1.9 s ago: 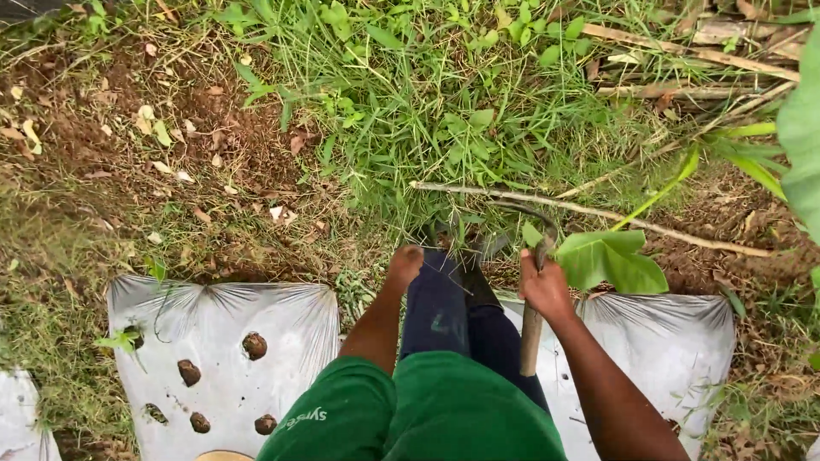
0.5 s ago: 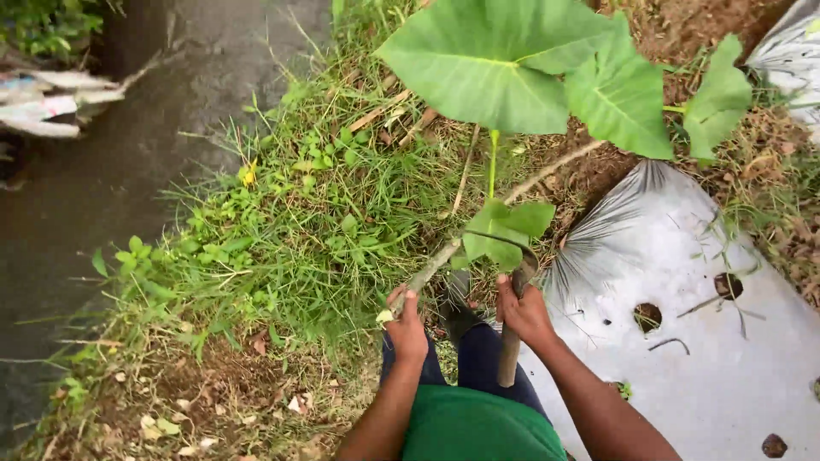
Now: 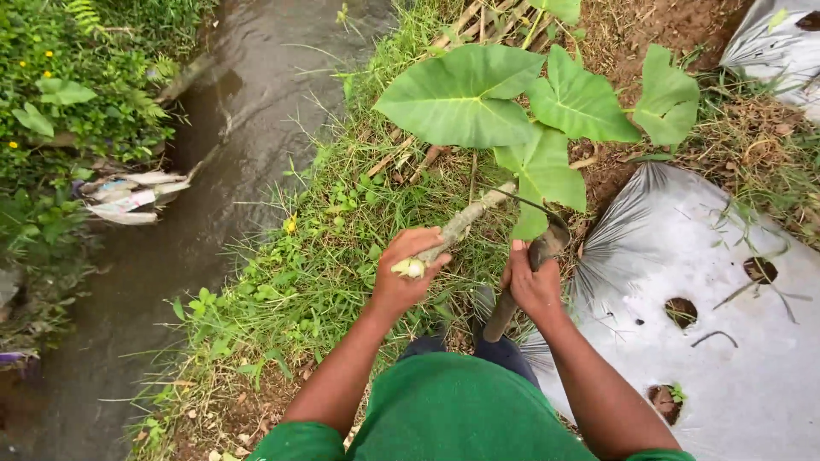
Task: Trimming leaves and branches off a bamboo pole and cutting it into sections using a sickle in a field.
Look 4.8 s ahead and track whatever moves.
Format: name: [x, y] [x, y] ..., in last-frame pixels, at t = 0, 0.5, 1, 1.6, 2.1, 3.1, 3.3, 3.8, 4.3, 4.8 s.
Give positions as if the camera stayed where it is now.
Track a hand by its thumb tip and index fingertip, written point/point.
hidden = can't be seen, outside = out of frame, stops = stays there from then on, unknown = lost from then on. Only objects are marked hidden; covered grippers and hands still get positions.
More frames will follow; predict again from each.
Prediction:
sickle with wooden handle: [538, 252] [466, 249] [536, 252] [430, 249] [476, 250] [470, 252] [462, 238] [480, 263] [510, 280] [444, 275]
long pale pole: [484, 205] [464, 199] [458, 206] [445, 201] [443, 189] [467, 206] [450, 199] [461, 212] [456, 211] [456, 217]
left hand: [445, 261]/[440, 245] [415, 209]/[409, 216] [403, 210]/[408, 230] [374, 192]/[367, 199] [387, 209]/[368, 223] [442, 233]/[420, 244] [411, 220]/[398, 220] [414, 220]/[404, 226] [407, 219]/[400, 230] [395, 241]/[387, 256]
right hand: [514, 239]/[502, 281] [449, 240]/[434, 278] [512, 232]/[483, 260] [418, 234]/[417, 258] [461, 236]/[445, 276] [453, 235]/[443, 263] [440, 231]/[432, 255] [470, 242]/[448, 276] [497, 258]/[465, 294] [429, 268]/[415, 290]

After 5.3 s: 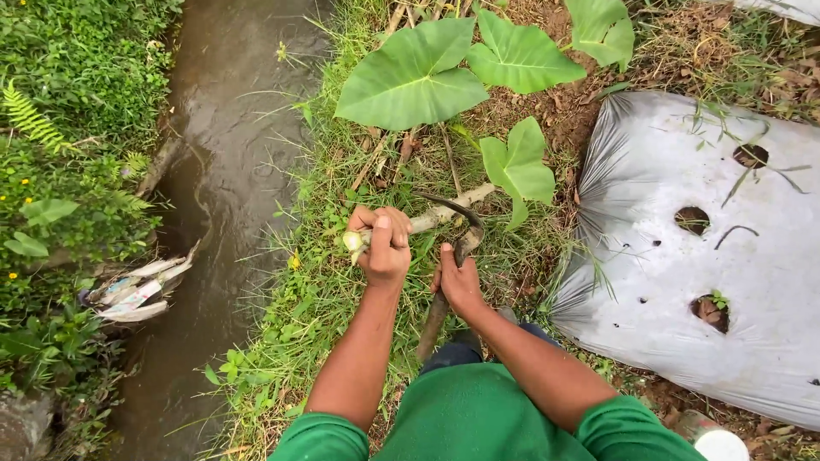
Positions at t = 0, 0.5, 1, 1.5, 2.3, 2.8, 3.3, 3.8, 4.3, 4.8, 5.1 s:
sickle with wooden handle: [459, 254] [574, 254] [444, 322] [519, 301] [531, 306] [526, 306] [520, 306] [512, 297] [528, 287] [538, 300] [504, 321]
long pale pole: [438, 215] [447, 226] [468, 229] [475, 253] [475, 253] [475, 253] [475, 253] [478, 238] [467, 257] [502, 257] [488, 265]
short pale pole section: hidden hidden [396, 269] [401, 310] [477, 445] [456, 415] hidden hidden hidden hidden hidden
left hand: [385, 214]/[383, 233] [407, 241]/[405, 258] [418, 255]/[419, 269] [407, 269]/[406, 276] [482, 444]/[486, 450] [459, 381]/[463, 380] [443, 363]/[446, 363] [427, 347]/[432, 347] [452, 281]/[444, 274] [502, 285]/[491, 281] [488, 290]/[474, 292]
right hand: [444, 245]/[432, 282] [544, 233]/[514, 270] [428, 310]/[432, 333] [506, 288]/[505, 311] [518, 302]/[530, 332] [515, 307]/[524, 326] [511, 305]/[520, 325] [501, 294]/[512, 318] [509, 276]/[511, 312] [524, 286]/[520, 319] [491, 303]/[495, 340]

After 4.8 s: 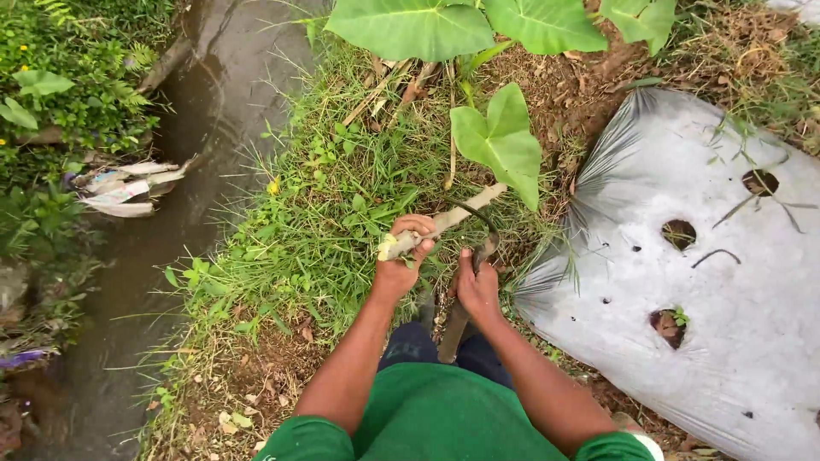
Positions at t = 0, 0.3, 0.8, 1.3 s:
sickle with wooden handle: [475, 266] [438, 278] [493, 276] [449, 266]
long pale pole: [451, 218] [435, 222] [428, 216] [428, 218]
left hand: [434, 239]/[425, 233] [419, 240]/[407, 240] [407, 217]/[393, 228] [414, 221]/[399, 221]
right hand: [466, 250]/[455, 280] [430, 259]/[425, 293] [470, 247]/[450, 271] [436, 248]/[437, 270]

